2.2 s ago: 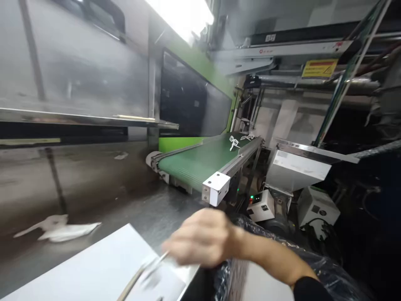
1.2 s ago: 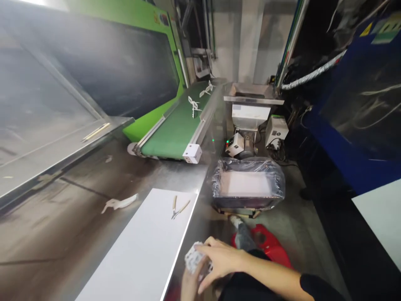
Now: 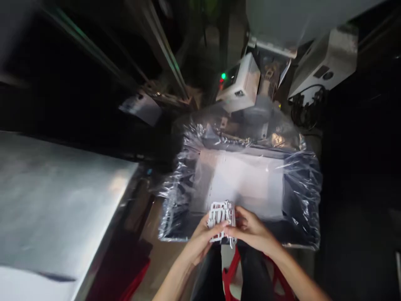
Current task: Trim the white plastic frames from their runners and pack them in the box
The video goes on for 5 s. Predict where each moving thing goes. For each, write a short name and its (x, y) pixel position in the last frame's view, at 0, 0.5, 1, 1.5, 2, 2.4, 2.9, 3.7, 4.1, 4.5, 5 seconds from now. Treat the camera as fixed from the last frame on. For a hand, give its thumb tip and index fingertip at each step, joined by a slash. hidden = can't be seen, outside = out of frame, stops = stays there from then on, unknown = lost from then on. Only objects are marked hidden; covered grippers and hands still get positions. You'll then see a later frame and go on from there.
bunch of white plastic frames: (222, 221) (211, 204) (198, 209) (193, 212) (195, 211) (196, 208) (185, 210) (186, 205) (190, 208) (195, 206) (189, 203)
white plastic frame: hidden (226, 201) (235, 187) (227, 175) (222, 174) (215, 173) stops
white plastic frame: hidden hidden hidden hidden hidden hidden (242, 181) (220, 196) (219, 193) (214, 187) (214, 187)
left hand: (227, 222)/(226, 214) (222, 205)/(219, 202) (205, 207)/(198, 205) (199, 210)/(196, 208) (199, 210)/(195, 209) (201, 208)/(197, 208) (182, 202)/(186, 202) (188, 203)/(190, 197) (185, 200)/(194, 197) (198, 203)/(201, 198) (193, 200)/(195, 199)
right hand: (224, 233)/(224, 215) (222, 215)/(221, 203) (234, 194)/(234, 185) (225, 180)/(231, 172) (223, 177)/(223, 170) (216, 185)/(218, 182) (236, 196)/(239, 198) (223, 199)/(222, 191) (221, 200)/(219, 191) (214, 206)/(209, 191) (232, 206)/(232, 205)

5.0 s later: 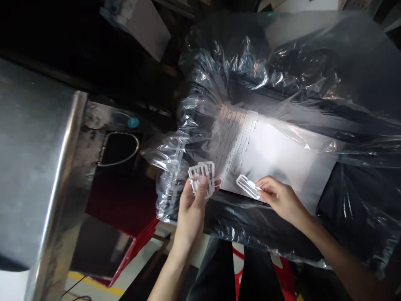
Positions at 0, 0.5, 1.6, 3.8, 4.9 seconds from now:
bunch of white plastic frames: (202, 179) (185, 184) (189, 185) hidden hidden
white plastic frame: (249, 186) (240, 187) (220, 180) hidden (232, 187)
white plastic frame: hidden hidden hidden (283, 134) (263, 132)
left hand: (207, 178)/(210, 174) (188, 186)/(190, 174) (192, 189)/(197, 182) (293, 129)/(284, 132) (275, 132)/(260, 137)
right hand: (258, 192)/(257, 190) (246, 189)/(243, 184) (222, 186)/(215, 177) (265, 148)/(262, 141) (264, 140)/(262, 132)

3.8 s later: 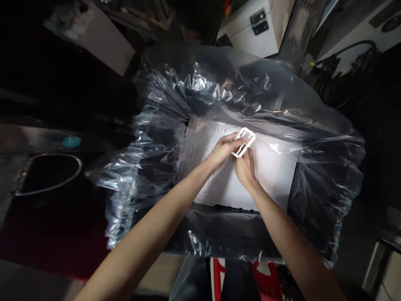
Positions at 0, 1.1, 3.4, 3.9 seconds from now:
white plastic frame: (243, 142) (222, 142) (223, 159) (222, 158)
left hand: (248, 137)/(245, 140) (232, 140)/(222, 146) (114, 214)/(73, 205) (112, 215)/(103, 210)
right hand: (236, 155)/(233, 148) (232, 148)/(231, 140) (230, 162)/(230, 155) (229, 161)/(228, 155)

